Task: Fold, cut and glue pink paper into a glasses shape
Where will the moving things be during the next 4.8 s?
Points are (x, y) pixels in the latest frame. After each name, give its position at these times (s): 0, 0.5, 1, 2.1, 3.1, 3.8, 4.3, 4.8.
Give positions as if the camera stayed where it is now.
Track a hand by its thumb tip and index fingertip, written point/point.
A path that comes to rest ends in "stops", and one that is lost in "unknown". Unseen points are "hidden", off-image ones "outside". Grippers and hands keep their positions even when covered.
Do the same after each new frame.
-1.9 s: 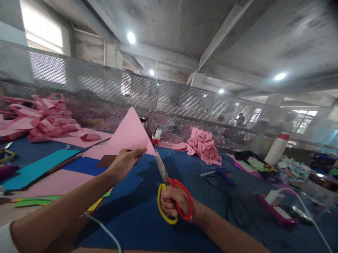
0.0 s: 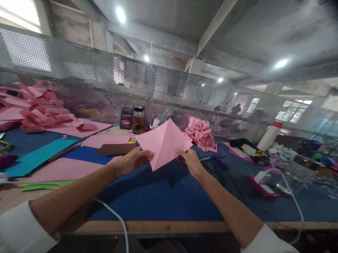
creased pink paper sheet: (164, 144) (164, 148) (163, 149) (160, 129) (159, 182) (156, 187) stops
left hand: (154, 154)/(156, 153) (154, 152)/(151, 144) (151, 151)/(140, 132) (148, 129)/(145, 130) (150, 157)/(149, 152) unknown
right hand: (176, 149)/(177, 150) (177, 153)/(178, 153) (176, 154)/(179, 149) (190, 139)/(188, 139) (172, 157)/(175, 163) (165, 155)/(169, 161) (164, 155)/(167, 160) (163, 155)/(166, 159)

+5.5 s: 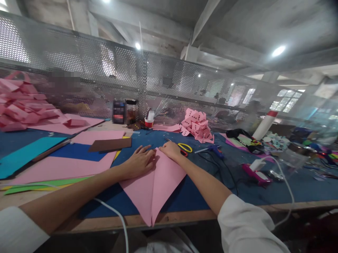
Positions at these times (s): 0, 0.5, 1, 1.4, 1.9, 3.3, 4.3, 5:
creased pink paper sheet: (153, 183) (154, 182) (155, 181) (154, 182) (155, 181) (154, 179) (155, 178) (153, 176)

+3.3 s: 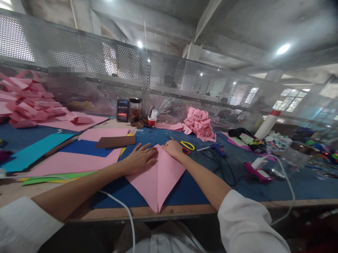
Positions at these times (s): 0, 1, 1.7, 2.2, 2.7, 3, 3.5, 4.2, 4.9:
creased pink paper sheet: (157, 175) (158, 174) (157, 172) (157, 171) (156, 169) (156, 169) (155, 167) stops
right hand: (164, 146)/(165, 149) (164, 147)/(166, 150) (165, 147)/(168, 152) (166, 148)/(168, 152) (167, 147)/(170, 151) (167, 149)/(169, 152) (166, 145)/(171, 154) (171, 151)/(173, 155) (171, 147)/(175, 155)

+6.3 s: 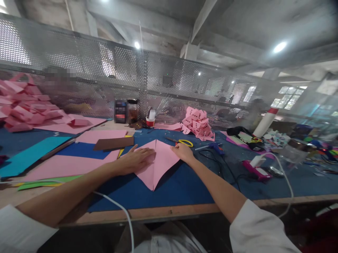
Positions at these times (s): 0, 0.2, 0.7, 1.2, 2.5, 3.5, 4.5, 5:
right hand: (172, 147)/(175, 152) (172, 150)/(175, 154) (173, 151)/(175, 154) (173, 148)/(175, 151) (175, 149)/(176, 151) (174, 152)/(176, 153) stops

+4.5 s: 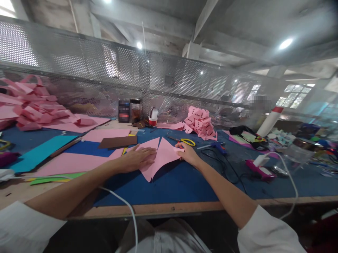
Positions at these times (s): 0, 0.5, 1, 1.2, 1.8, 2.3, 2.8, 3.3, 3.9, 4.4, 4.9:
right hand: (178, 153)/(176, 147) (178, 151)/(175, 149) (176, 151)/(173, 150) (176, 152)/(173, 153) (177, 150)/(174, 151) (175, 153)/(173, 153) stops

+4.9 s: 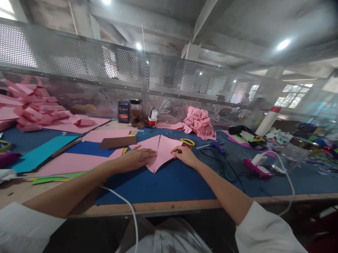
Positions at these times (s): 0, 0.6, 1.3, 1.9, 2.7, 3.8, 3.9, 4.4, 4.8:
left hand: (152, 160)/(158, 156) (152, 159)/(158, 155) (152, 161)/(158, 158) (152, 161)/(158, 158) (152, 161)/(160, 161) stops

